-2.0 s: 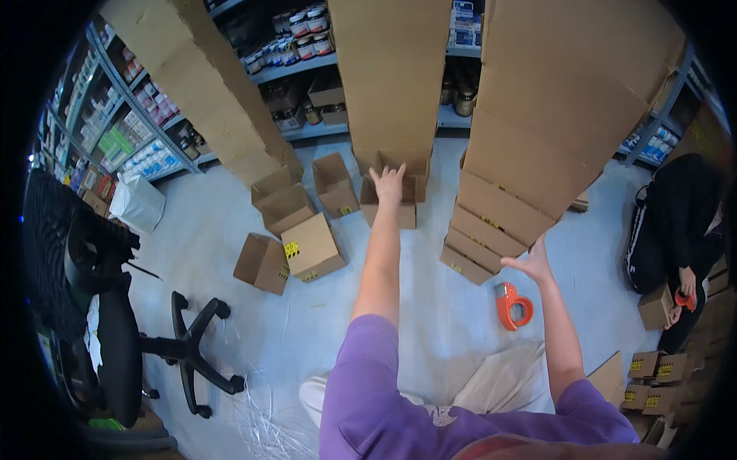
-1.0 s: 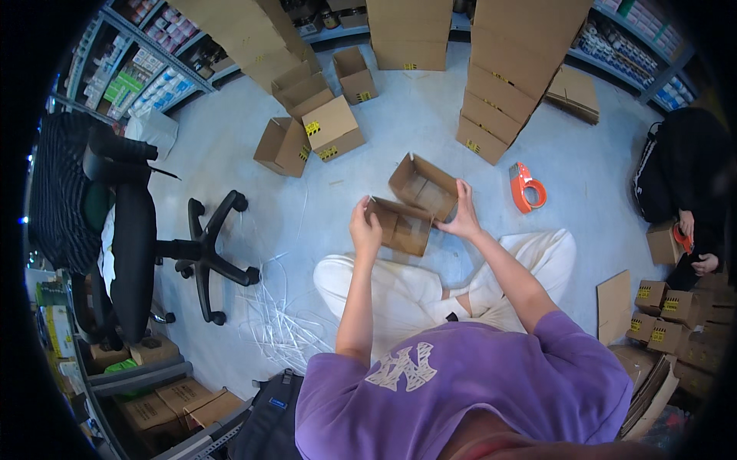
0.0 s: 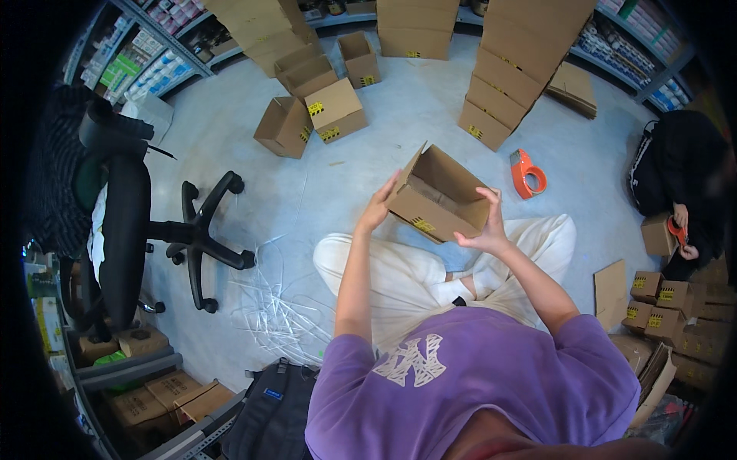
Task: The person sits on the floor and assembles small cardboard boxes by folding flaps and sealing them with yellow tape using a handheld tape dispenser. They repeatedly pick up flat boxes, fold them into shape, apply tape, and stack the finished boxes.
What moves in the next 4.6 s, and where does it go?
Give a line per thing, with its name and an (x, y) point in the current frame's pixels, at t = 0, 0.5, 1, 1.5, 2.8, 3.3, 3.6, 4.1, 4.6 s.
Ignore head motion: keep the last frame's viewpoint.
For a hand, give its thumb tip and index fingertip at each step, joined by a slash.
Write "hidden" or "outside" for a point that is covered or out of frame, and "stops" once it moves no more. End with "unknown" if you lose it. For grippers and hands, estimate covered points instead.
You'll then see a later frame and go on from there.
open cardboard box with yellow tape: (424, 224) (424, 224) (444, 238) (435, 236) (451, 242) (439, 229) (443, 237) (459, 232) (466, 237)
open cardboard box with yellow tape: (441, 194) (452, 203) (470, 230) (488, 237) (486, 233) (492, 240) (483, 238) (476, 221) (479, 224)
left hand: (401, 195)/(397, 167) (399, 190)/(409, 176) (422, 237)/(442, 197) (445, 234)/(455, 206) (445, 213)/(457, 187) (449, 234)/(472, 212) (448, 219)/(462, 208) (446, 238)/(481, 174) (442, 235)/(493, 202)
right hand: (458, 232)/(479, 189) (470, 242)/(489, 194) (494, 265)/(515, 223) (520, 276)/(550, 228) (509, 279)/(531, 226) (522, 282)/(548, 232) (513, 284)/(534, 226) (501, 271)/(513, 208) (492, 270)/(514, 213)

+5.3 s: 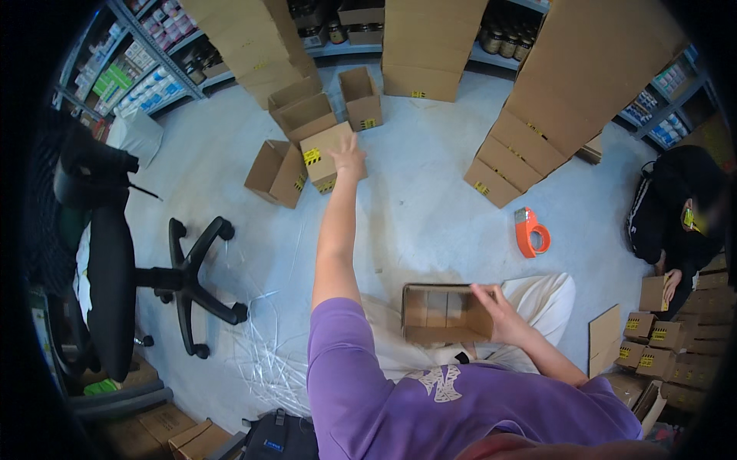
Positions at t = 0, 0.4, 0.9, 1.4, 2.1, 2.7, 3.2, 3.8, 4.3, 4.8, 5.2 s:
open cardboard box with yellow tape: (448, 313) (450, 312) (466, 350) (447, 325) (433, 307) (444, 311) stops
open cardboard box with yellow tape: (332, 158) (363, 158) (500, 267) (506, 371) (471, 271) (472, 297) (473, 302) (465, 299) (466, 318) stops
open cardboard box with yellow tape: (276, 172) (276, 172) (276, 172) (276, 172) (276, 172) (276, 172) (276, 172) (276, 172) (276, 172) (391, 254) (553, 393)
left hand: (360, 164)/(360, 149) (368, 158)/(368, 149) (395, 306)/(380, 302) (428, 373)/(424, 348) (402, 304)/(403, 282) (408, 305)/(414, 263) (433, 337)/(448, 234) (427, 328)/(441, 236) (292, 184)/(262, 163) (314, 325)/(302, 320) (423, 411)/(416, 412)
right hand: (475, 336)/(472, 285) (471, 342)/(471, 278) (586, 261)/(530, 237) (549, 363)/(543, 236) (487, 312)/(527, 261) (497, 339)/(527, 294) (493, 335)/(519, 282) (485, 337)/(509, 291) (540, 319)/(584, 264) (536, 370)/(644, 210) (549, 416)/(681, 368)

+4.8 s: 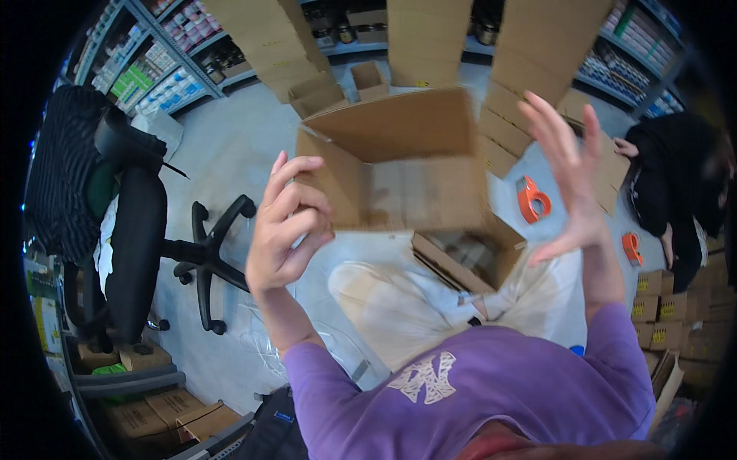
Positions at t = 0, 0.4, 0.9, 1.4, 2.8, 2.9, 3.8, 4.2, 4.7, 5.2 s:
open cardboard box with yellow tape: (470, 253) (470, 253) (463, 254) (432, 254) (460, 261) (457, 262) (468, 275) stops
open cardboard box with yellow tape: (391, 163) (556, 259) (502, 190) (521, 213) (517, 224) (510, 224) (506, 234) (493, 238) (501, 228) (511, 209)
open cardboard box with yellow tape: (320, 100) (320, 100) (320, 100) (320, 100) (320, 100) (320, 100) (320, 100) (320, 100) (320, 100) (329, 132)
open cardboard box with yellow tape: (311, 87) (311, 87) (311, 87) (311, 87) (311, 87) (311, 87) (311, 87) (311, 87) (311, 87) (303, 111)
left hand: (330, 230)/(320, 224) (425, 291)/(417, 283) (479, 270)/(478, 258) (477, 283)/(476, 278) (452, 227)/(462, 191) (444, 228)/(458, 194) (456, 268)/(460, 174) (447, 283)/(453, 209) (362, 100)/(351, 77) (327, 111)/(333, 108)
right hand: (529, 259)/(577, 97) (554, 311)/(667, 213) (536, 218)/(558, 167) (548, 275)/(590, 223) (560, 280)/(596, 194) (556, 279)/(595, 188) (533, 277)/(543, 209) (523, 295)/(539, 225) (540, 286)/(555, 242) (558, 244)/(574, 230)

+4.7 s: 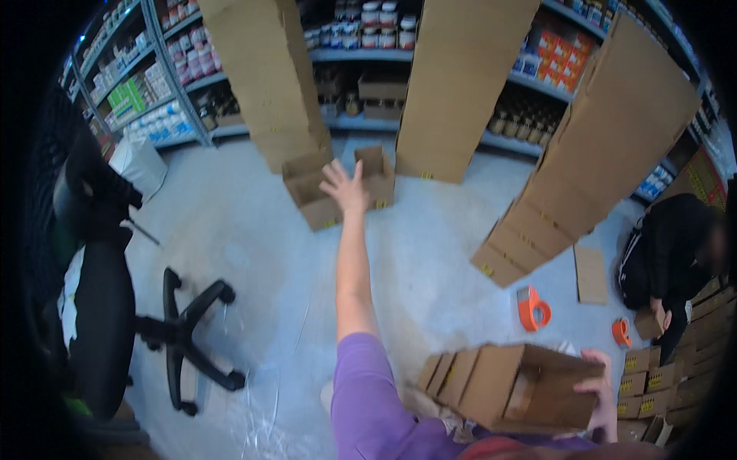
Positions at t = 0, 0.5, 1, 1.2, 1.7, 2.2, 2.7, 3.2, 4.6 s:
open cardboard box with yellow tape: (532, 389) (537, 359) (538, 372) (544, 389) (600, 433) (533, 415) (528, 423) (531, 434) (539, 431)
open cardboard box with yellow tape: (375, 177) (375, 177) (373, 176) (370, 182) (637, 338) (598, 303) (591, 361) (600, 346) (589, 394)
open cardboard box with yellow tape: (319, 202) (324, 224) (324, 290) stops
open cardboard box with yellow tape: (305, 175) (298, 194) (302, 260) stops
left hand: (365, 191)/(357, 162) (323, 196)/(330, 193) (378, 190)/(381, 168) (371, 190)/(378, 183) (641, 356)/(633, 358) (517, 419)/(532, 411) (499, 415)/(521, 415) (514, 421)/(517, 431) (506, 447)/(555, 366)
right hand: (554, 423)/(575, 388) (575, 385)/(590, 369) (559, 421)/(579, 375) (553, 434)/(592, 371) (670, 377)/(689, 227) (646, 340)/(622, 285) (595, 389)/(661, 309) (622, 394)/(672, 295) (581, 421)/(633, 365)

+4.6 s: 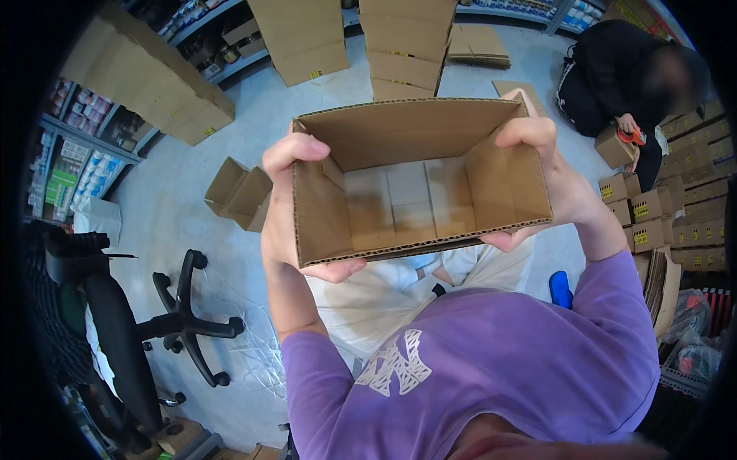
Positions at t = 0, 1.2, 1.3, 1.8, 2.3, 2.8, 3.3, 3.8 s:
open cardboard box with yellow tape: (420, 182) (423, 178) (423, 178) (423, 178) (421, 207) (445, 230) (444, 215) (433, 228)
open cardboard box with yellow tape: (252, 200) (171, 204) (96, 207) outside (432, 29) (485, 52) (464, 35) (461, 55)
left hand: (362, 268)/(311, 151) (177, 236)/(161, 226) (117, 260)/(89, 226) (486, 328)/(684, 353) (471, 209)/(479, 203) (471, 227)/(457, 248) (403, 227)/(365, 239) (375, 241)/(316, 281)
right hand: (493, 238)/(498, 139) (580, 176)/(596, 8) unknown

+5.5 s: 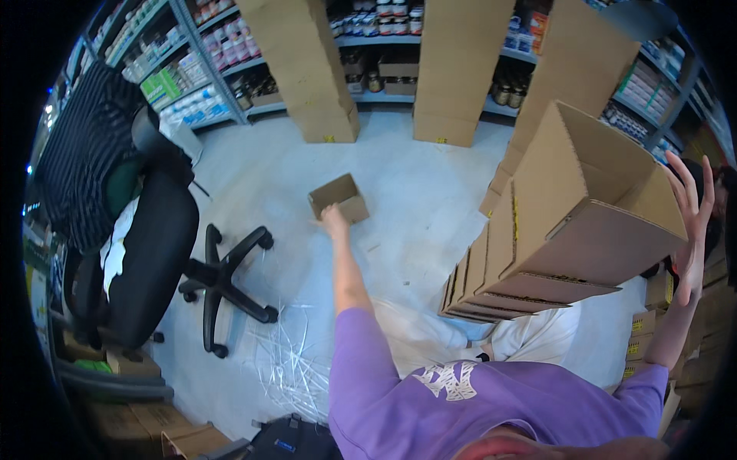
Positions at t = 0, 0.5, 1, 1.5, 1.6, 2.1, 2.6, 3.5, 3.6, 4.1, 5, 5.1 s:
open cardboard box with yellow tape: (463, 313) (463, 313) (463, 313) (463, 313) (463, 313) (463, 313) (463, 313) (463, 313) (463, 313) (463, 313) (632, 268) (686, 218)
open cardboard box with yellow tape: (473, 308) (473, 308) (473, 308) (473, 308) (473, 308) (473, 308) (473, 308) (473, 308) (473, 308) (473, 308) (662, 198) (708, 164)
open cardboard box with yellow tape: (489, 301) (489, 301) (489, 301) (489, 301) (489, 301) (489, 301) (489, 301) (489, 301) (489, 301) (489, 301) (693, 123) hidden
open cardboard box with yellow tape: (587, 195) (587, 195) (587, 195) (578, 204) (576, 207) (574, 234) (603, 243) (527, 236) (527, 236) (527, 236) hidden hidden
open cardboard box with yellow tape: (339, 201) outside (655, 53) (627, 67) (630, 70) (634, 98) (630, 91) (616, 113) (608, 106) (558, 133) hidden hidden
left hand: (343, 213)/(338, 204) (285, 20)/outside unknown

